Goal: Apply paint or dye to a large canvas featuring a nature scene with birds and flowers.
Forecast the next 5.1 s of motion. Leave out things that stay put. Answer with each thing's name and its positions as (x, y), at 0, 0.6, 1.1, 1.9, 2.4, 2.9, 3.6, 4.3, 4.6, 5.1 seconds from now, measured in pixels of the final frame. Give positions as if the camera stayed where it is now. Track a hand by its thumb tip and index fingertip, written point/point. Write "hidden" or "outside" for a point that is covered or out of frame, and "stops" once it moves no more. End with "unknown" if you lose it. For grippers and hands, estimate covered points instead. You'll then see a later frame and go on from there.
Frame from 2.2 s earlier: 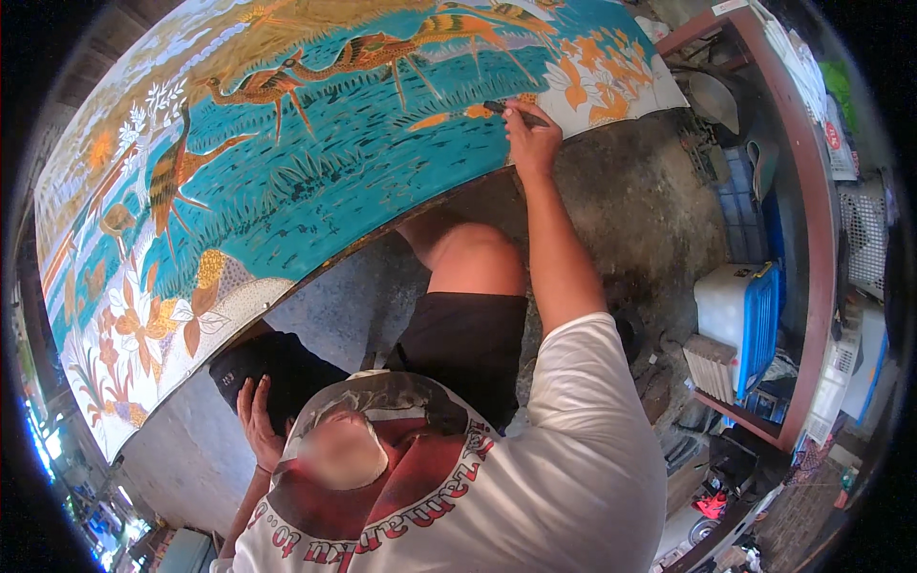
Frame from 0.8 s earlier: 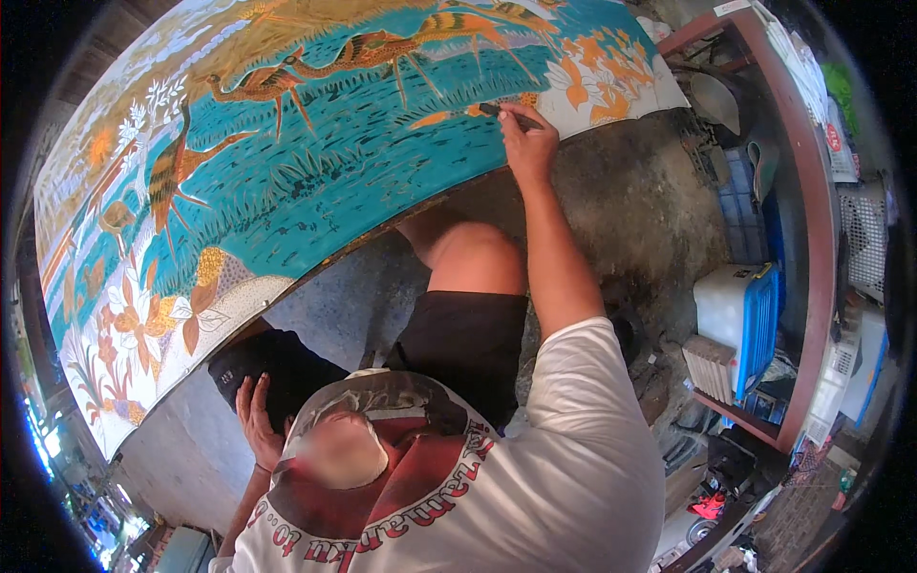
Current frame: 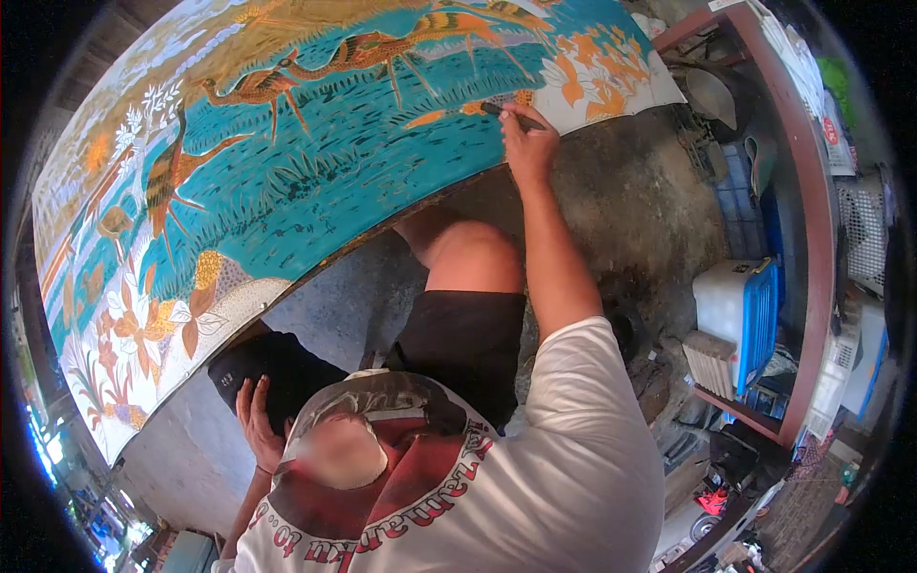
small dark paint brush: (507, 113) (499, 115) (495, 113) (491, 112) (488, 115) (615, 247) (625, 348) (587, 246) (519, 131) (481, 116)
right hand: (507, 114)/(506, 109) (499, 114)/(498, 109) (491, 113)/(491, 109) (488, 112)/(486, 109) (486, 115)/(483, 112) (629, 253)/(625, 248) (621, 336)/(621, 335) (601, 252)/(593, 245) (546, 136)/(534, 128) (486, 114)/(483, 110)

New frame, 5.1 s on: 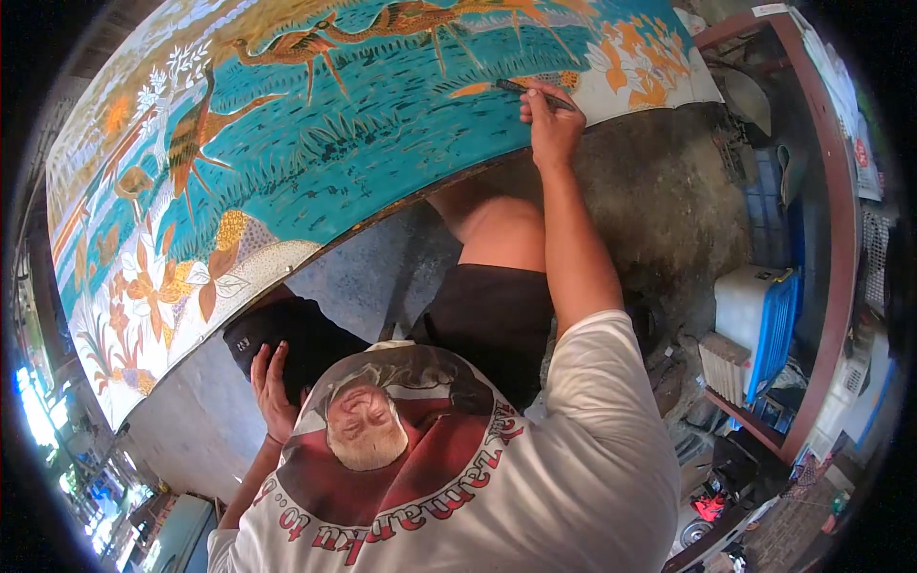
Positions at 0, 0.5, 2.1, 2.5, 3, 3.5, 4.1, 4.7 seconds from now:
small dark paint brush: (527, 92) (523, 94) (524, 89) (539, 89) (657, 265) (631, 339) (619, 269) (565, 103)
left hand: (303, 388)/(279, 348) (304, 388)/(281, 349) (301, 386)/(282, 350) (306, 385)/(282, 349) (312, 378)/(283, 346) (301, 361)/(277, 324) (307, 375)/(279, 340) (304, 383)/(280, 346)
right hand: (533, 91)/(530, 86) (528, 93)/(527, 88) (523, 90)/(521, 90) (544, 91)/(543, 86) (668, 268)/(665, 262) (628, 333)/(631, 329) (587, 315)/(593, 310) (592, 115)/(583, 105)

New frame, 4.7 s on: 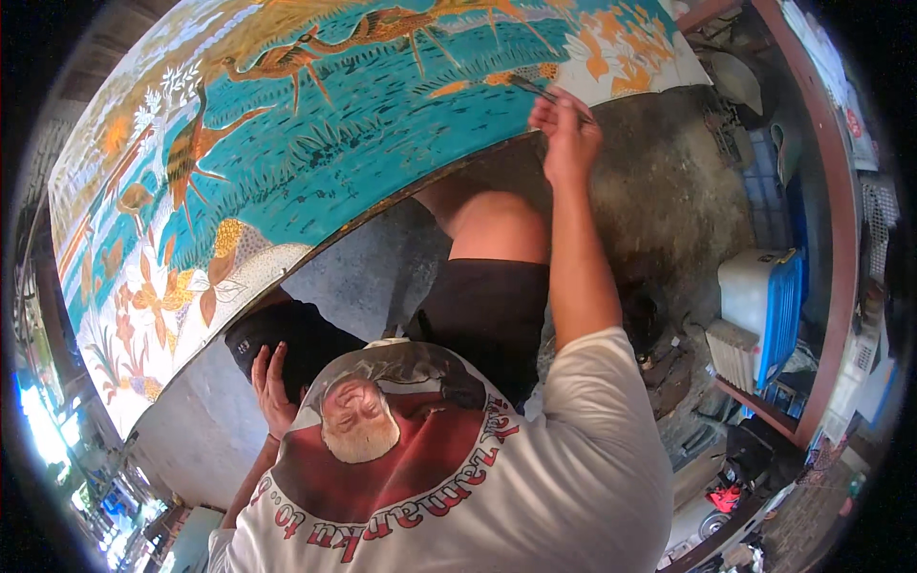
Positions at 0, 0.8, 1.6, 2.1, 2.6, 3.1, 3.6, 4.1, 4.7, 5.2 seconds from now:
small dark paint brush: (542, 93) (507, 88) (493, 91) (496, 89) (485, 91) (482, 88) (478, 91) (473, 92) stops
right hand: (569, 102)/(560, 94) (509, 89)/(509, 84) (493, 90)/(493, 86) (497, 88)/(498, 85) (486, 91)/(488, 85) (482, 91)/(484, 85) (478, 91)/(480, 87) (474, 94)/(475, 89) stops

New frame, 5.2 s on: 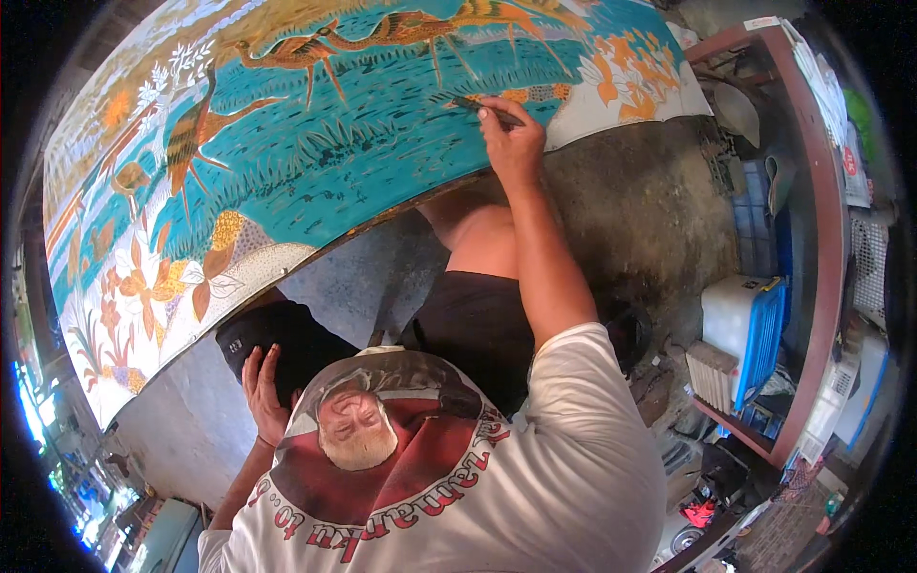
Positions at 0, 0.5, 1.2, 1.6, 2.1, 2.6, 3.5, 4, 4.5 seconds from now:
small dark paint brush: (484, 109) (575, 183) (572, 192) (575, 189) (572, 188) (576, 188) (582, 188) (584, 184) (583, 178)
left hand: (294, 388)/(273, 351) (294, 386)/(271, 349) (305, 383)/(271, 346) (305, 382)/(273, 345) (298, 387)/(274, 347) (303, 391)/(276, 348) (348, 344)/(343, 316) (321, 295)/(335, 278) (263, 290)/(284, 265)
right hand: (486, 112)/(487, 107) (600, 198)/(586, 187) (597, 204)/(581, 194) (595, 203)/(581, 194) (596, 203)/(581, 192) (598, 202)/(583, 190) (606, 201)/(588, 188) (608, 196)/(588, 183) (608, 191)/(587, 179)

